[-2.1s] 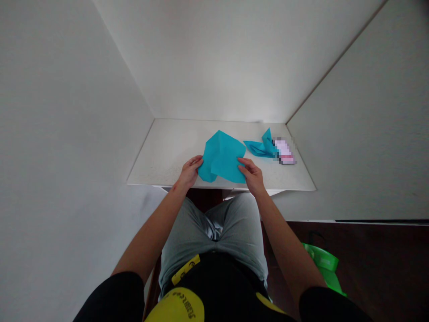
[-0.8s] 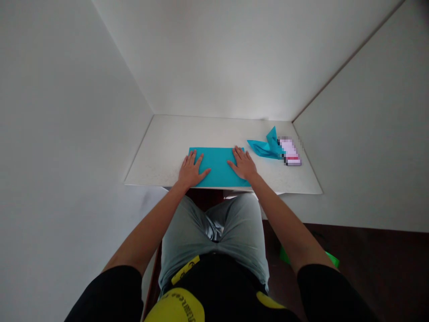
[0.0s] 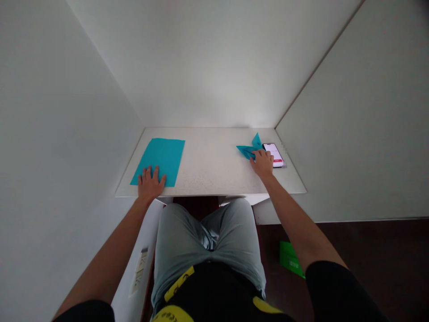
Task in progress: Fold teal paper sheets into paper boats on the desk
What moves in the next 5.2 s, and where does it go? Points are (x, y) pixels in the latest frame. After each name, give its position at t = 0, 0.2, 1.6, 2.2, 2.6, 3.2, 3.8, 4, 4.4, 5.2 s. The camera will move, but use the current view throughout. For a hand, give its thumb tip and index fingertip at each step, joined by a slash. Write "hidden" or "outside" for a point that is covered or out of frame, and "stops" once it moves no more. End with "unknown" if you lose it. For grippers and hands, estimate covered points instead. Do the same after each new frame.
teal paper sheet: (160, 162) (152, 163) stops
teal paper sheet: (250, 152) (251, 150) (212, 171) (213, 178) (210, 177) (210, 180) (210, 181) (210, 181) (212, 183) (213, 184)
left hand: (164, 176)/(156, 168) (157, 177)/(148, 169) (202, 167)/(205, 167) (205, 164)/(204, 164) (206, 168)/(205, 166) (207, 168)/(204, 166) (210, 171)/(203, 166) (210, 171)/(203, 166) (209, 172)/(208, 168) (209, 174)/(205, 169)
right hand: (251, 157)/(252, 154) (250, 154)/(252, 152) (216, 178)/(215, 174) (214, 176)/(210, 172) (214, 179)/(211, 172) (213, 181)/(211, 173) (213, 183)/(211, 174) (213, 183)/(211, 175) (214, 181)/(211, 174) (217, 179)/(214, 174)

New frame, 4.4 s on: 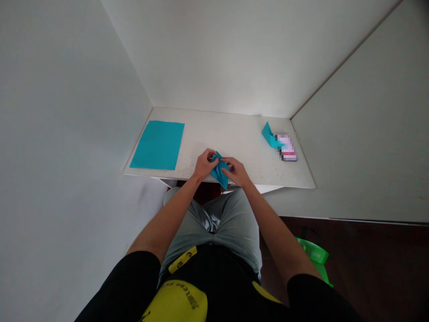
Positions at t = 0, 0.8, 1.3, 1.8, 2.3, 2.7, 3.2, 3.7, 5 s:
teal paper sheet: (220, 170) (221, 171) (221, 169) (219, 165) (224, 164) (222, 162) (224, 160) (219, 159) (223, 153)
left hand: (217, 159)/(216, 155) (217, 161)/(213, 156) (217, 159)/(214, 156) (211, 152)/(211, 152) (225, 151)/(223, 154) (220, 141)/(216, 145) (217, 156)/(217, 157) (213, 158)/(212, 157) (215, 147)/(216, 147)
right hand: (222, 169)/(219, 161) (224, 167)/(222, 161) (227, 165)/(223, 164) (226, 164)/(220, 163) (227, 165)/(222, 158) (229, 163)/(222, 158) (234, 159)/(228, 156) (225, 159)/(225, 156) (234, 140)/(238, 147)

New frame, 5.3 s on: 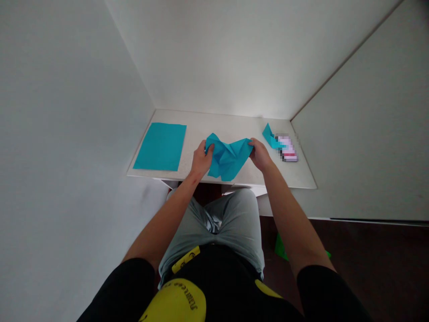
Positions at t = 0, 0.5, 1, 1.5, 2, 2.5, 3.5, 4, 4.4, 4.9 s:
teal paper sheet: (229, 158) (224, 160) (226, 165) (224, 157) (229, 160) (228, 161) (225, 165) (212, 158) (195, 154) (171, 148)
teal paper sheet: (271, 139) (271, 139) (271, 139) (271, 139) (271, 139) (271, 139) (271, 139) (271, 139) (267, 137) (231, 157)
left hand: (213, 145)/(212, 148) (212, 149)/(212, 149) (212, 148)/(213, 153) (197, 146)/(197, 152) (219, 166)/(216, 154) (222, 157)/(220, 147) (211, 157)/(202, 149) (194, 148)/(191, 148) unknown
right hand: (247, 140)/(253, 146) (241, 149)/(242, 153) (234, 150)/(233, 155) (251, 146)/(250, 151) (255, 150)/(256, 147) (224, 160)/(221, 153) (246, 162)/(248, 150) (274, 153)/(277, 144) (272, 144)/(269, 142) (243, 161)/(236, 159)

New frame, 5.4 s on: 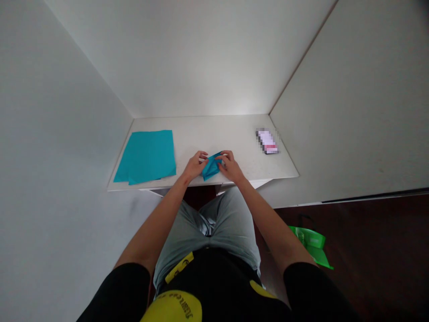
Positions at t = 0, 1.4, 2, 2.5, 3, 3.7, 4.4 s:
left hand: (207, 161)/(207, 156) (216, 169)/(206, 157) (209, 164)/(213, 161) (220, 176)/(213, 161) (218, 161)/(216, 154) (201, 144)/(202, 146) (184, 142)/(185, 143)
right hand: (219, 164)/(214, 160) (212, 151)/(214, 156) (224, 145)/(225, 153) (219, 150)/(222, 155) (219, 162)/(219, 162) (225, 155)/(224, 157) (233, 151)/(229, 148)

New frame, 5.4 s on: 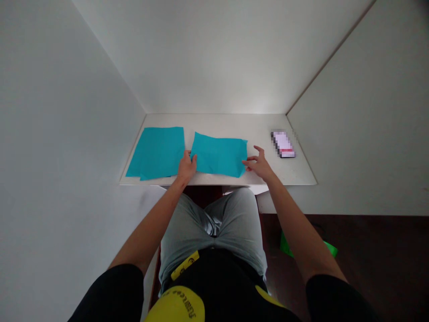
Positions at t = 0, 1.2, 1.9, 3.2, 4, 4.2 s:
teal paper sheet: (219, 156) (226, 158) (231, 166) (159, 149) stops
left hand: (195, 155)/(193, 152) (227, 167)/(221, 152) (218, 188)/(225, 174) (168, 171)/(173, 160) (179, 155)/(169, 143) (178, 161)/(168, 145)
right hand: (241, 159)/(253, 147) (229, 151)/(230, 140) (242, 142)/(244, 130) (255, 158)/(256, 150) (252, 159)/(252, 152) (252, 158)/(252, 152)

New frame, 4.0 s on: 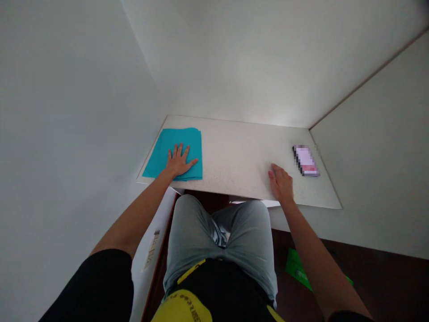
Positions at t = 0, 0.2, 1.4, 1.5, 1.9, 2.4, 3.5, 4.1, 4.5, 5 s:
teal paper sheet: (177, 152) (176, 152) (220, 166) (219, 170) (235, 171) (237, 177) (237, 174) (232, 174) (237, 176) (237, 177)
left hand: (196, 159)/(186, 146) (195, 165)/(186, 148) (198, 155)/(195, 154) (201, 159)/(198, 159) (232, 156)/(233, 158) (239, 179)/(241, 181) (229, 174)/(217, 157) (229, 174)/(219, 155) (236, 178)/(238, 168) (236, 190)/(238, 172)
right hand: (270, 172)/(271, 165) (271, 172)/(270, 165) (279, 171)/(275, 162) (271, 173)/(266, 162) (244, 182)/(242, 175) (252, 171)/(246, 166) (249, 174)/(259, 157) (239, 188)/(238, 175) (240, 187)/(238, 174) (236, 194)/(238, 175)

